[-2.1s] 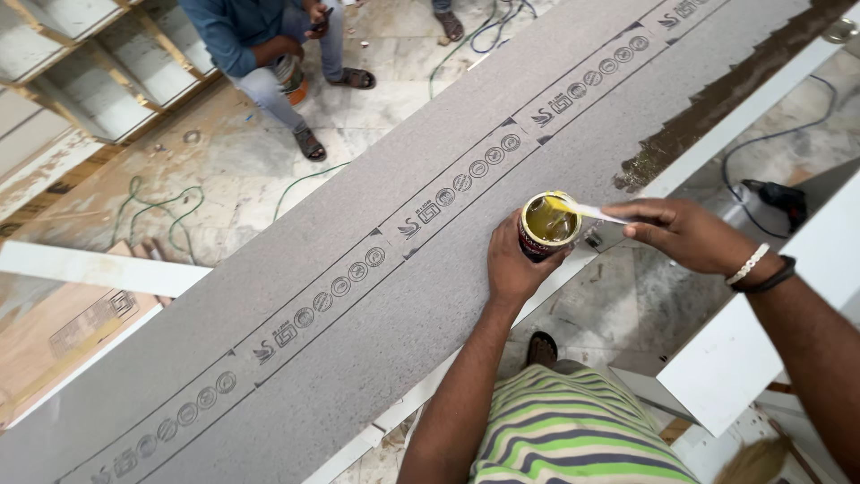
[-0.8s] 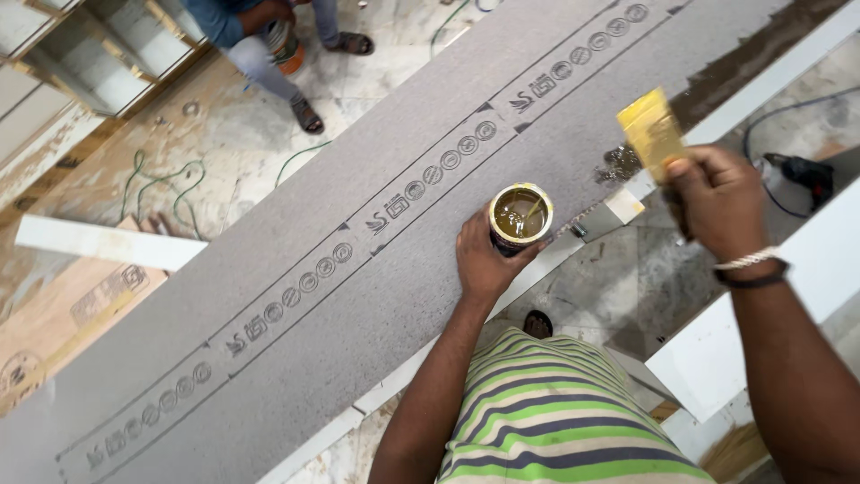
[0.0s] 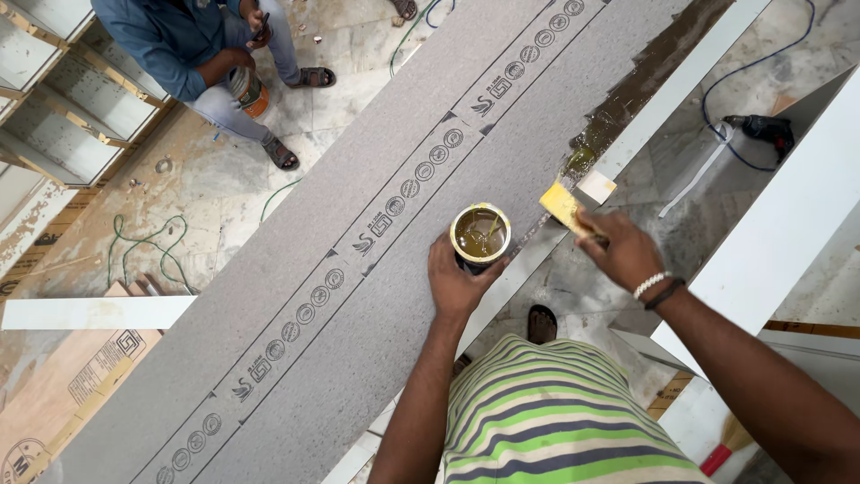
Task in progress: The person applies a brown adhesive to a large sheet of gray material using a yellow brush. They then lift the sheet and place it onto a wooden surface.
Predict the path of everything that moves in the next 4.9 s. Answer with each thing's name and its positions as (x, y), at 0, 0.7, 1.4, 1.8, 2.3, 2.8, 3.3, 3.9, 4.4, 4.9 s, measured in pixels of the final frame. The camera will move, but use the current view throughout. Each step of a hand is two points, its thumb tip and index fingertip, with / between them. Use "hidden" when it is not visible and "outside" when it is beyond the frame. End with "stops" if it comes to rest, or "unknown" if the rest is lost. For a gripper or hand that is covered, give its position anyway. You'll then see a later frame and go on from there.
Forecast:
open tin of brown adhesive: (480, 238) (477, 242) (450, 271) (428, 296) (430, 294) (393, 324) (391, 324) (362, 367) stops
flat yellow-tipped glue spreader: (575, 218) (569, 207) (547, 215) (572, 201) (508, 266) (524, 240) (478, 328) (470, 296) (400, 385) (371, 367)
left hand: (506, 262)/(460, 225) (504, 265)/(456, 228) (472, 296)/(428, 258) (452, 317)/(405, 280) (452, 319)/(408, 278) (423, 343)/(380, 312) (422, 347)/(379, 316) (386, 395)/(347, 354) (387, 398)/(349, 356) (392, 393)/(347, 348)
right hand: (578, 242)/(581, 217) (572, 236)/(577, 212) (548, 242)/(550, 215) (574, 223)/(578, 203) (512, 296)/(514, 266) (527, 260)/(530, 241) (496, 349)/(489, 318) (468, 322)/(472, 294) (418, 403)/(403, 368) (388, 384)/(355, 362)

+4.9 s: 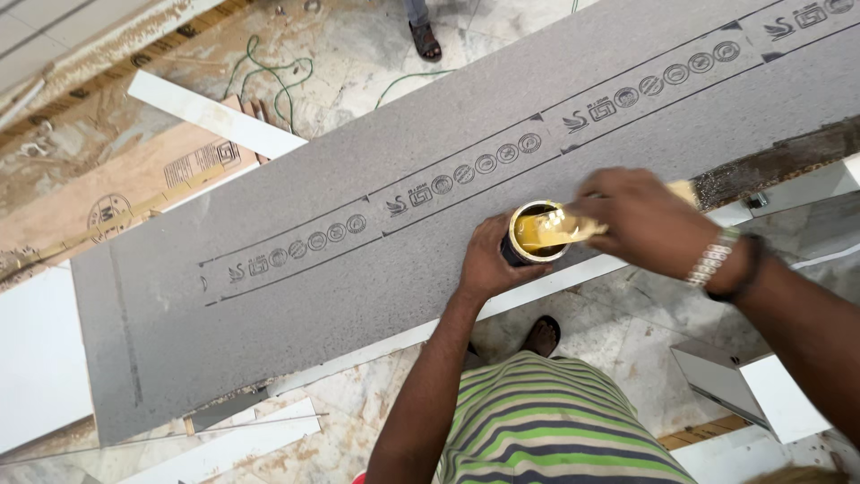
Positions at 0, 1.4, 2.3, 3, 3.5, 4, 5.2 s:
open tin of brown adhesive: (536, 234) (541, 233) (514, 241) (492, 251) (482, 250) (484, 246) (422, 281)
flat yellow-tipped glue spreader: (580, 226) (682, 212) (628, 282) (660, 243) (624, 236) (664, 229) (553, 267)
left hand: (549, 272)/(523, 212) (546, 268)/(526, 209) (522, 280)/(501, 221) (500, 286)/(478, 227) (498, 284)/(479, 234) (502, 279)/(482, 231) (433, 315)/(412, 265)
right hand: (590, 249)/(565, 215) (696, 226)/(701, 215) (641, 290)/(634, 265) (667, 286)/(667, 263) (618, 276)/(636, 244) (660, 264)/(669, 238) (538, 300)/(558, 274)

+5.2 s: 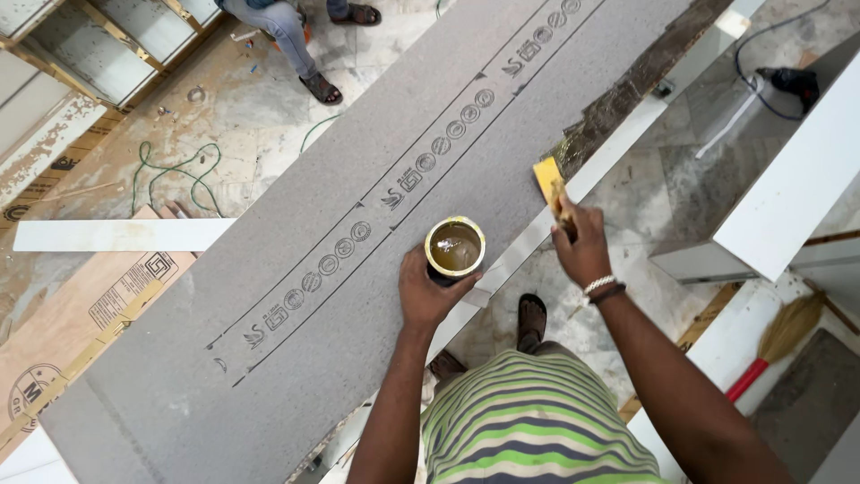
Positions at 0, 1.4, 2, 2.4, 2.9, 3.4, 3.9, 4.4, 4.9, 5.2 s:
open tin of brown adhesive: (454, 250) (428, 284) (423, 288) (383, 330) (381, 334) (353, 365) (355, 358) (295, 413) stops
flat yellow-tipped glue spreader: (555, 194) (512, 232) (550, 197) (483, 252) (510, 242) (444, 317) (456, 292) (419, 378) (410, 336) (390, 375)
left hand: (479, 275)/(438, 239) (454, 312)/(413, 273) (444, 320)/(401, 277) (403, 364)/(367, 317) (398, 369)/(366, 319) (378, 392)/(343, 347) (380, 388)/(340, 346) (316, 447)/(287, 399) stops
right hand: (556, 229)/(563, 197) (531, 258)/(524, 234) (557, 223)/(556, 199) (494, 283)/(493, 255) (511, 267)/(517, 243) (452, 354)/(453, 322) (469, 318)/(464, 292) (433, 410)/(431, 379) (426, 361)/(426, 337) (399, 418)/(399, 389)

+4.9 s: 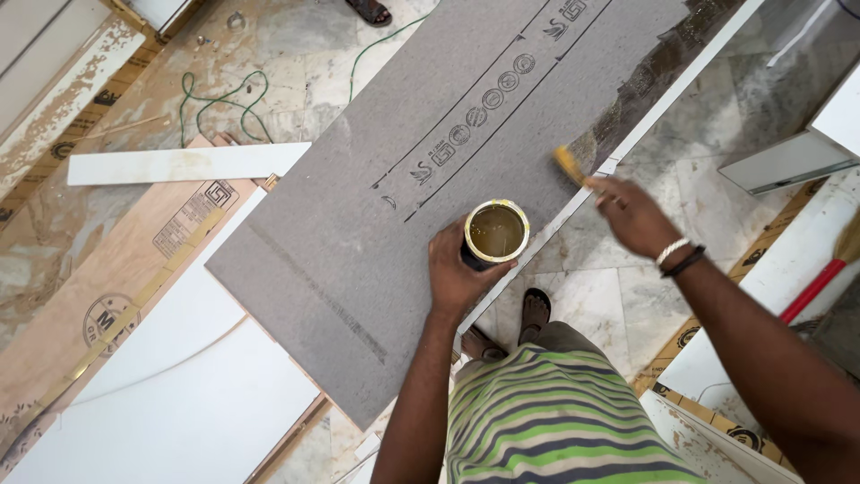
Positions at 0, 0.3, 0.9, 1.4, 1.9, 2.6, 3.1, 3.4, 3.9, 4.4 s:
open tin of brown adhesive: (496, 234) (493, 237) (440, 262) (428, 269) (430, 266) (394, 272) (398, 284) stops
flat yellow-tipped glue spreader: (579, 176) (563, 213) (545, 223) (552, 222) (516, 239) (481, 283) (479, 306) (394, 294) (429, 299) (432, 316)
left hand: (513, 267)/(474, 218) (513, 270)/(473, 223) (473, 283)/(429, 251) (448, 302)/(413, 257) (446, 303)/(407, 256) (415, 306)/(375, 265) (406, 319)/(374, 264) stops
right hand: (602, 196)/(595, 178) (574, 254)/(573, 226) (567, 247)/(554, 222) (568, 257)/(569, 237) (525, 276)/(526, 245) (507, 312)/(499, 284) (514, 352)/(506, 326) (415, 308)/(407, 297) (447, 330)/(448, 308) (450, 327)/(414, 335)

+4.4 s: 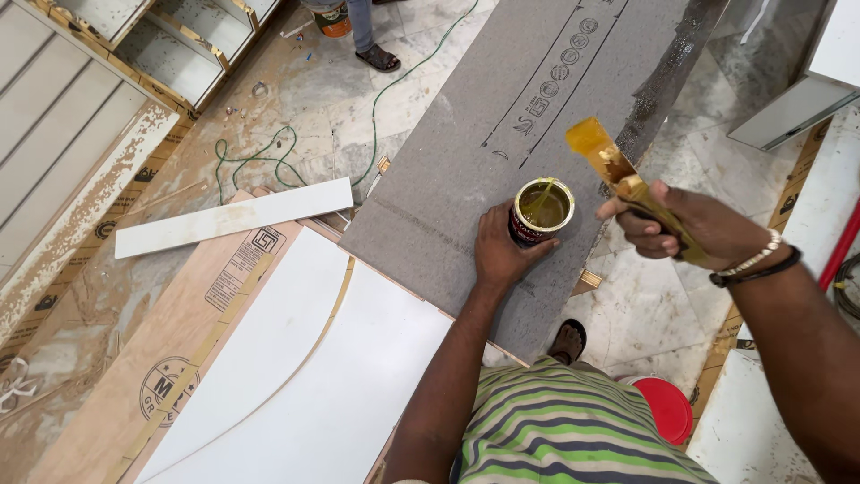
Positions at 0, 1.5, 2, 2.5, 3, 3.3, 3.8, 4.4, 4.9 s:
open tin of brown adhesive: (540, 211) (529, 221) (505, 226) (505, 227) (507, 229) (504, 227) (492, 235) (493, 233) (487, 255)
flat yellow-tipped glue spreader: (629, 186) (656, 227) (609, 215) (631, 202) (589, 273) (597, 296) (607, 225) (627, 247) (581, 282)
left hand: (557, 245)/(517, 200) (546, 255)/(505, 211) (527, 256)/(491, 215) (524, 257)/(486, 215) (520, 262)/(487, 214) (518, 263)/(487, 215) (516, 268)/(477, 225) (517, 265)/(478, 225) (499, 292)/(471, 241)
right hand: (658, 182)/(605, 218) (671, 233)/(666, 253) (626, 235)/(613, 211) (644, 231)/(639, 204) (592, 307)/(593, 276) (609, 328)/(603, 299) (620, 256)/(613, 238) (646, 276)/(637, 248) (591, 311)/(587, 281)

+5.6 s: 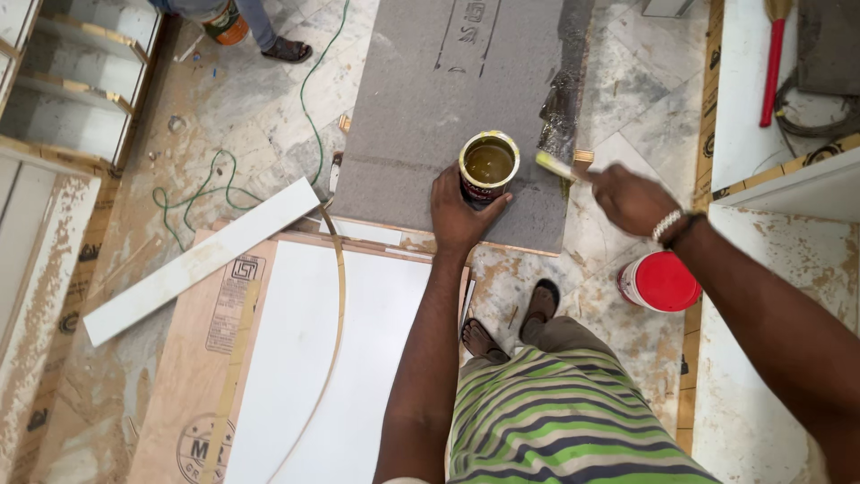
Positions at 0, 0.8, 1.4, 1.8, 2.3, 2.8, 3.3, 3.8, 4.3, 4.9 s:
open tin of brown adhesive: (488, 165) (484, 157) (481, 159) (487, 161) (475, 151) (457, 171) (434, 178) (408, 173) (402, 173) (375, 146)
flat yellow-tipped glue spreader: (564, 169) (573, 184) (593, 231) (567, 193) (565, 223) (531, 237) (520, 264) (504, 242) (522, 245) (378, 243)
left hand: (509, 198)/(463, 160) (506, 199)/(454, 155) (508, 199)/(459, 155) (509, 199)/(460, 155) (501, 187)/(450, 131) (465, 205)/(445, 145) (438, 209)/(429, 145) (414, 206)/(417, 144) (392, 200)/(414, 143) (355, 171)/(392, 122)
right hand: (602, 192)/(583, 168) (598, 211)/(583, 187) (624, 262)/(607, 232) (590, 213)/(572, 190) (576, 263)/(574, 231) (511, 263)/(534, 241) (500, 293)/(521, 271) (475, 268)/(501, 251) (497, 269)/(520, 257) (356, 267)/(382, 253)

